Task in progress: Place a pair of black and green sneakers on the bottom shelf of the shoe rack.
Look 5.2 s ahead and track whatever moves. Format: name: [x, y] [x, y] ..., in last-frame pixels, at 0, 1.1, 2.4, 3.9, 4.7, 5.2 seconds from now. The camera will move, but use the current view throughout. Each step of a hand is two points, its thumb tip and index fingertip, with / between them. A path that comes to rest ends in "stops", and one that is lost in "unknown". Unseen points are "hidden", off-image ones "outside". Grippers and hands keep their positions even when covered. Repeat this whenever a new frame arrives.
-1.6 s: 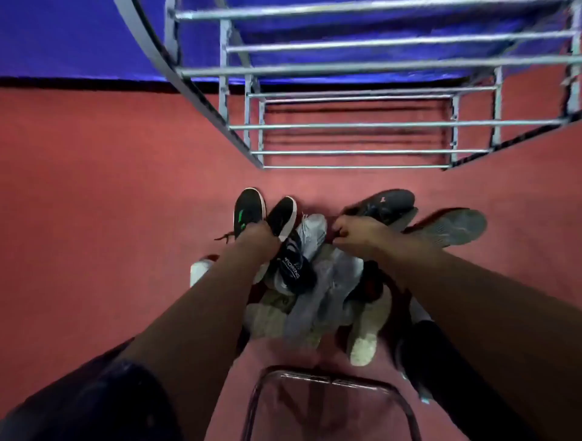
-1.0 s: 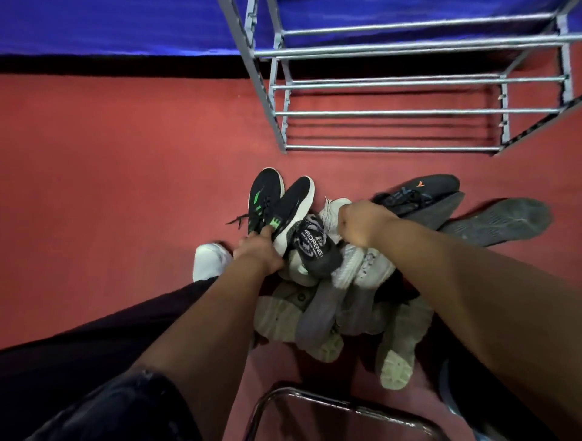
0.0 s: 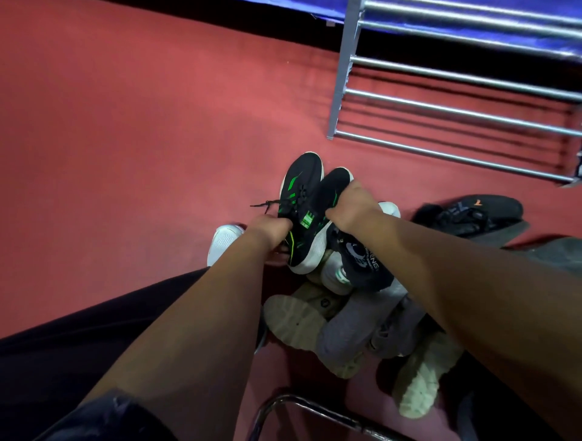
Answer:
black and green sneaker: [298, 189] [297, 197] [383, 102] [372, 88] stops
black and green sneaker: [318, 218] [349, 185] [436, 125] [420, 97] [419, 104] [419, 104]
left hand: [291, 226]/[290, 226] [295, 239]/[266, 218] [395, 138]/[377, 148] [367, 136]/[351, 114] [381, 170]/[376, 169] [426, 274]/[419, 261]
right hand: [331, 208]/[353, 194] [316, 210]/[364, 195] [434, 154]/[453, 147] [394, 141]/[435, 124] [453, 177]/[455, 171] [514, 294]/[503, 307]

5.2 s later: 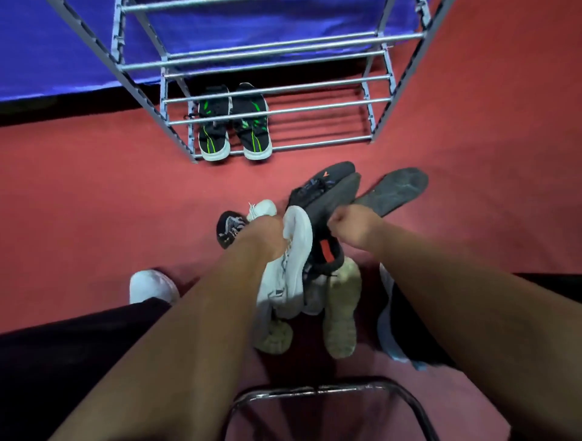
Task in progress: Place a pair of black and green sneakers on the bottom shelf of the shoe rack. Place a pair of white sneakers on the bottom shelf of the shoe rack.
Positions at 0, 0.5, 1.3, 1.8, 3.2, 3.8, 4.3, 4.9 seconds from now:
white sneaker: [295, 255] [295, 255] [283, 227] [270, 229] [246, 208] [224, 218] [228, 214] [210, 218]
white sneaker: [270, 291] [270, 291] [264, 269] [217, 250] [259, 258] [255, 231] [258, 227] [264, 225]
black and white patterned sneaker: [231, 227] [217, 231] [145, 269] stops
left hand: [280, 235]/[278, 230] [239, 266]/[241, 255] [264, 282]/[238, 265] [204, 244]/[203, 250] [235, 252]/[242, 248] [221, 238]/[209, 238] [244, 245]/[211, 235] [229, 226]/[210, 237]
right hand: [338, 222]/[339, 234] [293, 238]/[300, 249] [286, 226]/[296, 238] [288, 213]/[288, 228] [262, 201]/[268, 215] [247, 238]/[268, 224] [245, 251]/[280, 233] [262, 226]/[282, 228]

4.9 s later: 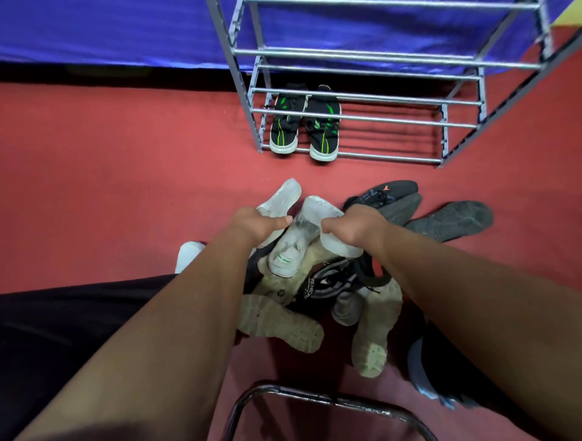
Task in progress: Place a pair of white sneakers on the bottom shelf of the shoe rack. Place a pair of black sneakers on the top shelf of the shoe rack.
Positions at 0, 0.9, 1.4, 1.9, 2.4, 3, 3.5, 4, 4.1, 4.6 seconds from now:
white sneaker: [277, 206] [355, 139] [359, 118] [361, 120] [361, 118] [362, 121] [364, 115] stops
white sneaker: [329, 224] [410, 148] [404, 115] [400, 115] [398, 117] [397, 117] stops
left hand: [293, 217]/[268, 223] [369, 143]/[337, 146] [371, 133]/[349, 131] [373, 149]/[349, 131] [368, 148]/[352, 134] [359, 156]/[358, 141] [304, 216]/[303, 207] [298, 269]/[278, 243] [296, 268]/[268, 248] [291, 229]/[284, 243]
right hand: [324, 224]/[341, 231] [407, 165]/[420, 162] [398, 134]/[407, 139] [387, 148]/[401, 151] [382, 153]/[405, 145] [384, 153]/[409, 145] [367, 186]/[373, 186] [335, 230]/[337, 225] [331, 248]/[330, 242] [347, 232]/[364, 222]

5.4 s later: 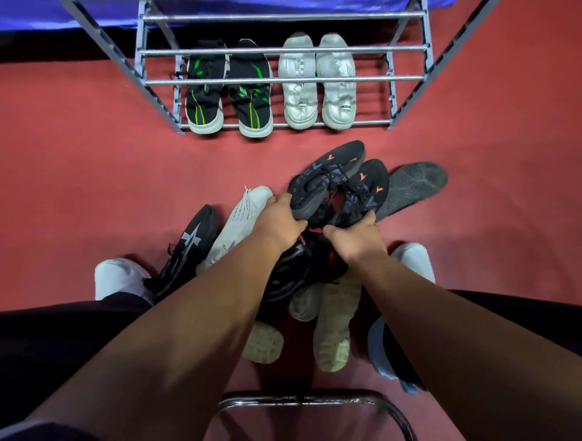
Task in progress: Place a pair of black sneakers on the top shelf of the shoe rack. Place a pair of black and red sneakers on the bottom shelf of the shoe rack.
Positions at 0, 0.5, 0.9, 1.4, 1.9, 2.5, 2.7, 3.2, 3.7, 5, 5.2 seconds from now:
black sneaker with orange logo: [326, 175] [330, 171] [323, 174] [255, 155] [85, 51] [142, 17] [164, 4] [171, 16] [174, 16] [175, 58] [175, 58]
black sneaker with orange logo: [364, 193] [364, 193] [368, 191] [361, 155] [259, 43] [225, 8] outside [230, 19] [228, 15] [236, 59] [236, 59]
black and white patterned sneaker: [186, 250] [186, 250] [186, 250] [186, 250] [186, 250] [186, 250] [186, 250] [186, 250] hidden [195, 238] [196, 238]
left hand: [305, 222]/[294, 199] [318, 212]/[290, 188] [322, 204]/[300, 200] [250, 205]/[228, 201] [89, 112]/[63, 134] [164, 62]/[115, 60] [186, 51]/[140, 51] [193, 72]/[151, 60] [189, 84]/[156, 63] [186, 274]/[159, 253] [193, 288]/[160, 258]
right hand: [325, 226]/[370, 214] [323, 224]/[374, 208] [331, 221]/[375, 224] [351, 184]/[363, 189] [243, 113]/[285, 112] [211, 53]/[251, 42] [217, 47]/[252, 48] [217, 83]/[254, 47] [213, 79]/[242, 52] [247, 228]/[254, 210] [250, 226]/[257, 213]

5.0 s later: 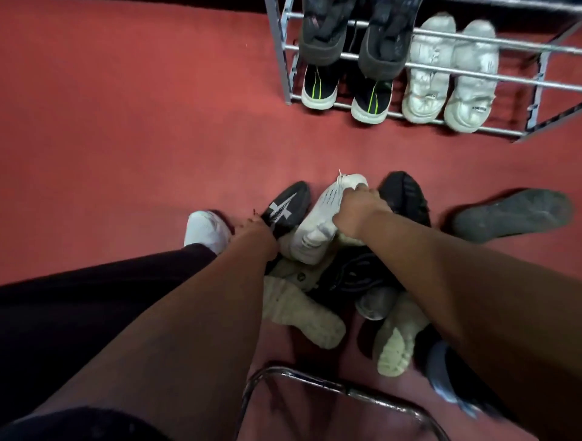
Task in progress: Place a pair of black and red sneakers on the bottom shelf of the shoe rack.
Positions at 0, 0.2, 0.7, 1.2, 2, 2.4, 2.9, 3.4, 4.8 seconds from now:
black and red sneaker: [405, 198] [405, 198] [405, 198] [401, 206] [404, 225] [407, 228] [404, 228] [402, 226] [409, 199]
black and red sneaker: [511, 215] [511, 215] [511, 215] [511, 215] [515, 214] [509, 217] [485, 193] [463, 210] [509, 203]
black and white patterned sneaker: [284, 211] [284, 211] [312, 156] [353, 179] [368, 186] stops
left hand: [270, 243]/[248, 217] [273, 258]/[246, 222] [324, 195]/[290, 179] [356, 217]/[323, 189] [408, 238]/[421, 221] [409, 230]/[422, 218] [405, 224]/[408, 214] [400, 236]/[381, 210] [419, 225]/[381, 196]
right hand: [342, 216]/[350, 198] [346, 214]/[352, 202] [378, 207]/[397, 188] [382, 236]/[426, 224] [462, 212]/[497, 211] [470, 203]/[526, 202] [516, 200]/[491, 191] [447, 225]/[456, 237] [487, 208]/[504, 216]

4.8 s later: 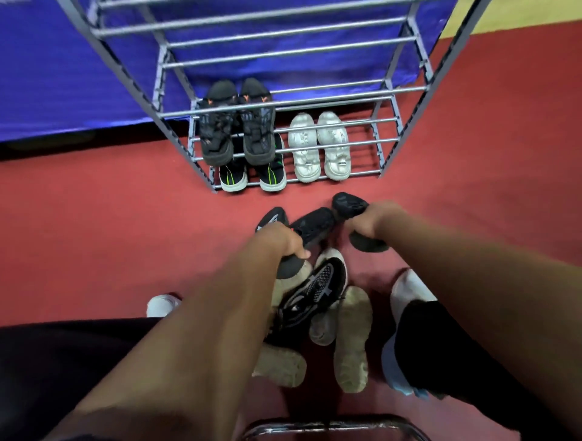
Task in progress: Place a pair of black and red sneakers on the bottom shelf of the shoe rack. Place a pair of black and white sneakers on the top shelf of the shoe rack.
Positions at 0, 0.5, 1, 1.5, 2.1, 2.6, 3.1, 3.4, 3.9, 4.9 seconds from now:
black and red sneaker: [306, 235] [287, 180] [297, 122] [296, 101] [298, 108] [299, 124] stops
black and red sneaker: [356, 218] [392, 193] [356, 103] [338, 77] [333, 87] [325, 93] [300, 141] stops
black and white patterned sneaker: [271, 219] [271, 219] [271, 219] [271, 219] [271, 219] [271, 219] [263, 238] [263, 237] [266, 235] [266, 231]
black and white patterned sneaker: [311, 293] [311, 293] [311, 293] [311, 293] [311, 293] [311, 293] [311, 293] [311, 293] [313, 285] [299, 240]
left hand: [310, 249]/[284, 238] [299, 211]/[273, 208] [314, 142]/[289, 151] [312, 117]/[291, 129] [312, 152]/[279, 121] [281, 181]/[279, 168] [274, 280]/[251, 261] [277, 275]/[255, 262] [278, 266]/[254, 255] [284, 260]/[251, 248]
right hand: [347, 225]/[363, 227] [363, 192]/[385, 204] [340, 143]/[365, 134] [333, 122]/[352, 126] [330, 149]/[360, 118] [332, 154]/[352, 138] [300, 251]/[310, 240] [320, 283]/[313, 261] [320, 259]/[323, 256] [289, 267]/[317, 251]

